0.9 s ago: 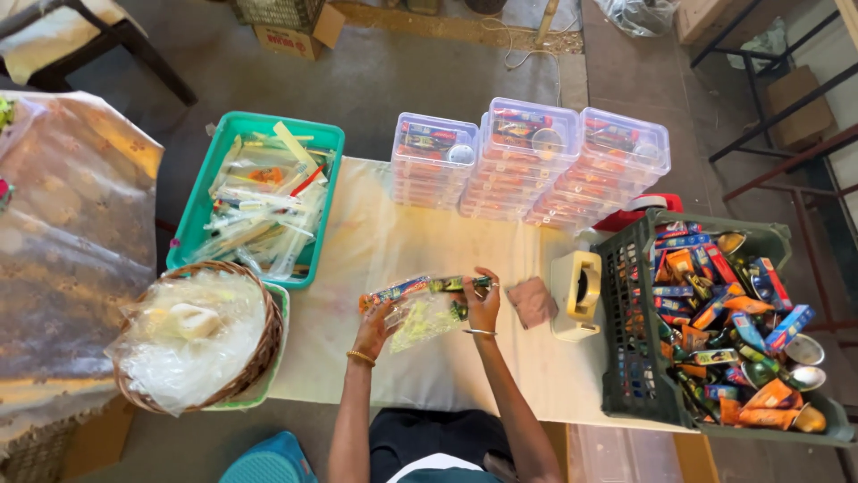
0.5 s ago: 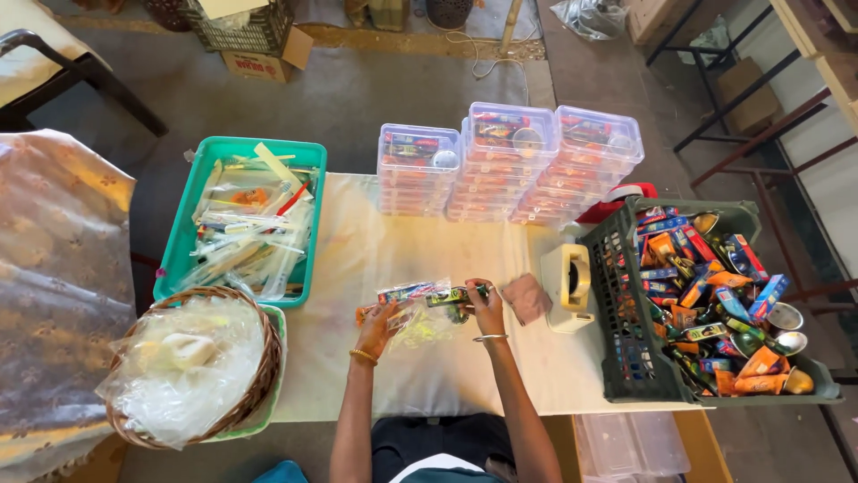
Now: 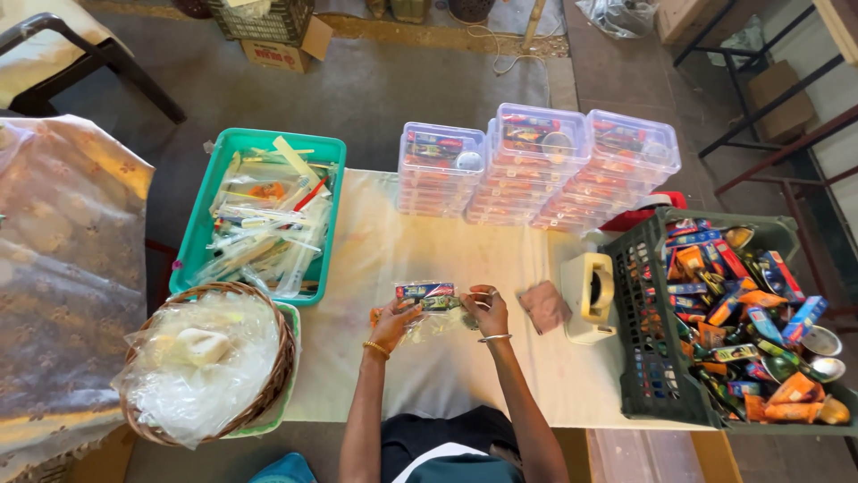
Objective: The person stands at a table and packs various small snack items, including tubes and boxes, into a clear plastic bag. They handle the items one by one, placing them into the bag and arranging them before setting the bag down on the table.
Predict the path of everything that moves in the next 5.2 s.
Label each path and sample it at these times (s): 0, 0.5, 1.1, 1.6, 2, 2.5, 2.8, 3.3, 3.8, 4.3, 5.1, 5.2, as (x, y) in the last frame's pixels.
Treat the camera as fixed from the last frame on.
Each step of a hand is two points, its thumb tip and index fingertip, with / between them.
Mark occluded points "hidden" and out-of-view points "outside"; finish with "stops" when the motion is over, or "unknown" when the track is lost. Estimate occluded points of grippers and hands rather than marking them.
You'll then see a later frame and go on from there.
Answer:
clear plastic bag: (430, 311) (423, 295) (406, 276) (414, 290) (416, 291) (425, 299) (428, 295) (429, 298) (444, 324) (438, 306) stops
small blue and red box: (425, 290) (416, 278) (387, 263) (402, 271) (406, 273) (417, 277) (418, 274) (422, 277) (453, 301) (460, 298) (452, 300) (451, 298)
small dark green bottle: (434, 303) (417, 292) (391, 276) (404, 284) (407, 287) (417, 291) (420, 288) (423, 290) (446, 313) (452, 301) (435, 301) (435, 301)
small orange tube: (374, 317) (374, 317) (374, 317) (489, 284) (485, 287) (463, 323) (456, 320) (431, 320) (432, 353) (442, 329) (428, 314) (428, 314)
left hand: (416, 304)/(418, 294) (414, 296)/(412, 286) (392, 285)/(389, 273) (402, 294)/(399, 283) (405, 297)/(404, 288) (412, 301)/(413, 289) (416, 302)/(416, 289) (419, 305)/(418, 290) (425, 325)/(432, 306) (410, 311)/(411, 299) (414, 298)/(413, 292) (415, 297)/(413, 293)
right hand: (465, 294)/(468, 290) (475, 288)/(454, 296) (399, 326)/(400, 319) (476, 275)/(485, 272) (480, 273)/(483, 266) (459, 295)/(457, 291) (467, 294)/(464, 287) (454, 294)/(454, 289) (461, 323)/(460, 281) (463, 299)/(466, 295) (456, 310)/(461, 292) (456, 306)/(459, 294)

